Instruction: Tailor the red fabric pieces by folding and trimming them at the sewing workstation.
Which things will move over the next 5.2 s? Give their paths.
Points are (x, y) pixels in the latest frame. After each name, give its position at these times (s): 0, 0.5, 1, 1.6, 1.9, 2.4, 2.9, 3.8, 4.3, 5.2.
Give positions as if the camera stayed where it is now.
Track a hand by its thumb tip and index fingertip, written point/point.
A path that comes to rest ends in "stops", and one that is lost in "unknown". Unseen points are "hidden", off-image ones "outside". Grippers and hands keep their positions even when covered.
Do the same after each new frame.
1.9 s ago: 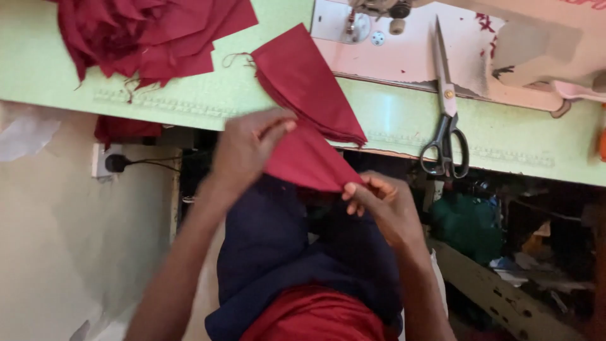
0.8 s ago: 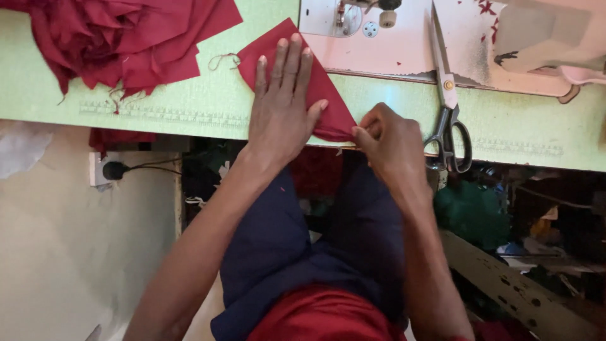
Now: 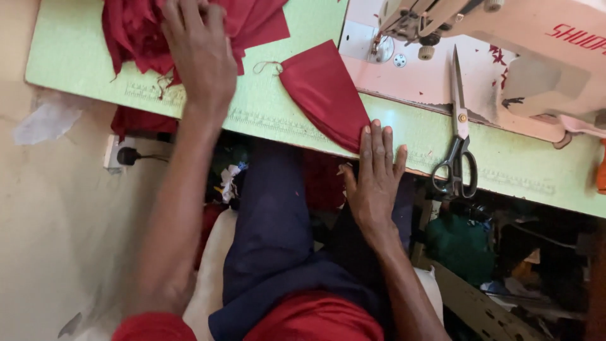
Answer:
red fabric piece: hidden (258, 33) (328, 200) (332, 139) (334, 98) (329, 87) (326, 89) (326, 89) (326, 89) hidden
red fabric piece: hidden hidden hidden hidden hidden hidden hidden (313, 172) (368, 164) (369, 62)
left hand: (223, 30)/(217, 14) (264, 32)/(249, 45) (327, 169)/(308, 159) (313, 101)/(313, 93) (316, 65)/(301, 61) (353, 120)/(336, 66) (300, 73)/(295, 36) (323, 208)/(305, 203) (340, 175)/(329, 174) (319, 55)/(308, 54)
right hand: (345, 163)/(365, 128) (311, 161)/(318, 133) (299, 157)/(297, 156) (361, 187)/(362, 186) (366, 137)/(365, 151) (363, 138)/(377, 139) (340, 167)/(360, 131) (297, 160)/(300, 156) (353, 174)/(365, 148) (370, 133)/(375, 145)

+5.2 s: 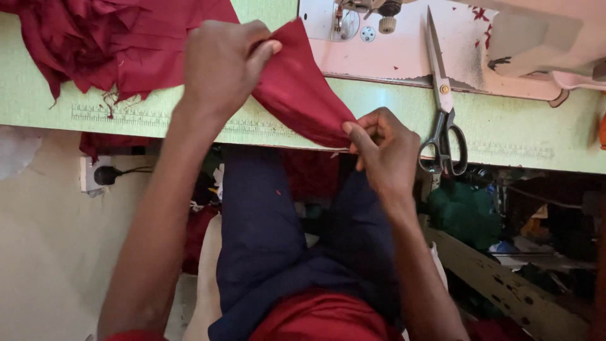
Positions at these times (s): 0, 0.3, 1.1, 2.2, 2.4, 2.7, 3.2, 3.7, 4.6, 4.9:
red fabric piece: (295, 85) (295, 76) (260, 96) (260, 96) (260, 96) hidden hidden hidden hidden hidden
red fabric piece: hidden hidden hidden (234, 238) (260, 173) (287, 103) (301, 86) (259, 85) stops
left hand: (282, 46)/(271, 47) (285, 50)/(261, 56) (315, 87)/(282, 39) (287, 136)/(281, 129) (279, 109)/(280, 106) (290, 46)/(281, 51) (306, 67)/(295, 52) (325, 92)/(302, 42) outside (296, 124)/(294, 125)
right hand: (349, 125)/(356, 137) (349, 126)/(354, 139) (323, 162)/(337, 121) (290, 146)/(291, 140) (310, 190)/(312, 188) (344, 131)/(347, 140) (343, 130)/(349, 139) (322, 157)/(332, 120) (320, 152)/(337, 109) (275, 153)/(281, 124)

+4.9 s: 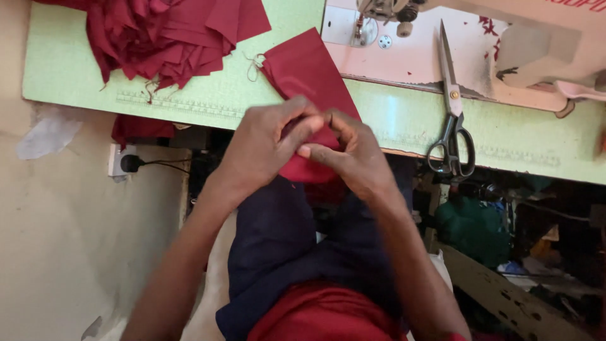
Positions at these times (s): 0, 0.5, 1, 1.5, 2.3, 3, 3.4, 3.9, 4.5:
black-handled tailor scissors: (454, 101) (454, 101) (454, 101) (454, 101) (454, 101) (456, 100) (433, 126) (393, 203) (380, 169)
stack of folded red fabric: (307, 76) (307, 76) (307, 76) (307, 76) (307, 76) (312, 79) (315, 85) (316, 80) (324, 82)
red fabric piece: (311, 161) (315, 123) (324, 89) (327, 91) (310, 79) hidden hidden hidden hidden
left hand: (322, 126)/(320, 127) (303, 86)/(308, 81) (316, 59)/(318, 47) (320, 55)/(327, 32) (334, 102)/(328, 70) (358, 145)/(362, 128) (348, 147)/(354, 135) (345, 136)/(345, 127) (344, 132)/(346, 130)
right hand: (300, 152)/(307, 126) (355, 162)/(351, 163) (356, 125)/(363, 131) (358, 124)/(366, 119) (359, 122)/(365, 121) (446, 154)/(468, 141) (412, 177)/(426, 161) (378, 252)/(407, 242) (371, 217)/(398, 205)

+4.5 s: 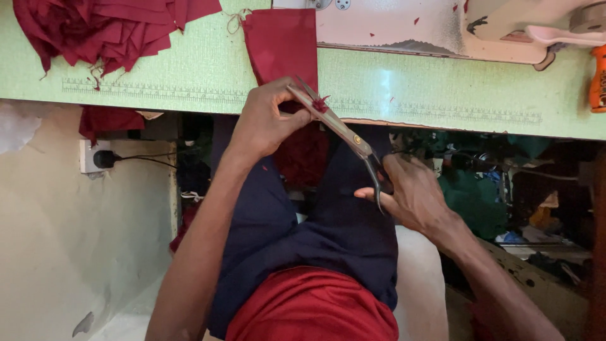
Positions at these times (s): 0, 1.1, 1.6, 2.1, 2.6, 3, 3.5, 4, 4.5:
black-handled tailor scissors: (360, 144) (335, 207) (320, 182) (304, 158) (314, 166) (310, 163) (302, 159) stops
stack of folded red fabric: (282, 52) (274, 91) (266, 93) (263, 90) (269, 92) (275, 100) (278, 108) (272, 113) (280, 116)
left hand: (318, 108)/(320, 105) (274, 136)/(275, 131) (269, 130)/(270, 119) (274, 130)/(274, 130) (271, 123)/(274, 118) (279, 125)/(280, 124) (284, 136)/(283, 135) (270, 120)/(277, 120) (283, 125)/(284, 128)
right hand: (357, 195)/(385, 180) (356, 252)/(356, 264) (340, 230)/(345, 237) (325, 207)/(330, 208) (327, 212)/(350, 219) (323, 210)/(342, 212) (314, 208)/(334, 211) (317, 214)/(323, 206) (307, 210)/(319, 202)

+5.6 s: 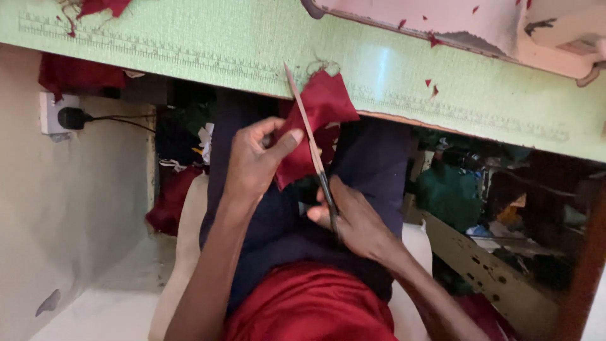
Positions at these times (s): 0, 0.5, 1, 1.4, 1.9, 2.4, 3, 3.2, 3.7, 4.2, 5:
black-handled tailor scissors: (317, 159) (350, 66) outside outside outside outside (420, 73) (446, 85) (463, 71) stops
stack of folded red fabric: (305, 134) (293, 144) (410, 94) (495, 22) (526, 29) (573, 19) stops
red fabric piece: hidden hidden hidden hidden hidden hidden outside outside (373, 185) (328, 140) (323, 75)
left hand: (303, 136)/(300, 135) (302, 122)/(298, 116) (378, 48)/(373, 49) outside (469, 57)/(488, 38) (426, 88)/(442, 76) outside outside (338, 167)/(329, 106) (302, 77)/(301, 77) (285, 24)/outside
right hand: (307, 212)/(322, 203) (345, 113)/(358, 132) (375, 117)/(388, 123) (486, 39)/(477, 40) (516, 106)/(525, 98) (514, 119)/(508, 119) (434, 103)/(423, 76) (446, 110)/(443, 96) (337, 132)/(342, 124) (368, 152)/(372, 152) (361, 122)/(372, 136)

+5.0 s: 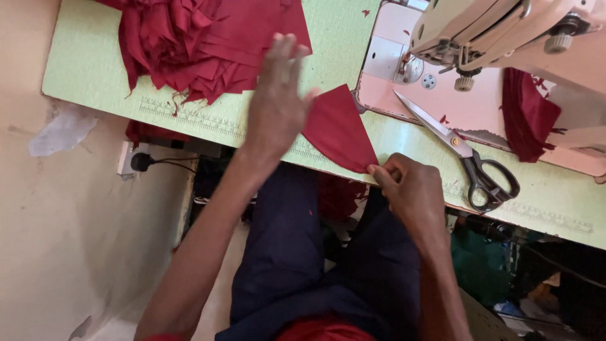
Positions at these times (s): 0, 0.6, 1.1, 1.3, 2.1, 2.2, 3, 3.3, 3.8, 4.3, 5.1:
red fabric piece: (338, 128) (352, 88) (352, 88) (352, 88) (352, 88) (352, 88) hidden hidden hidden hidden hidden
red fabric piece: hidden hidden hidden (306, 75) (332, 141) (343, 126) (353, 93) (357, 95) (332, 96) stops
right hand: (371, 167)/(380, 180) (374, 178)/(380, 179) (332, 170)/(336, 175) (311, 80)/(291, 86) (344, 190)/(348, 190) (359, 182)/(362, 180) (377, 142)/(381, 150) (375, 144)/(386, 153) (361, 182)/(367, 153) (365, 182)/(378, 153) (356, 182)/(357, 162)

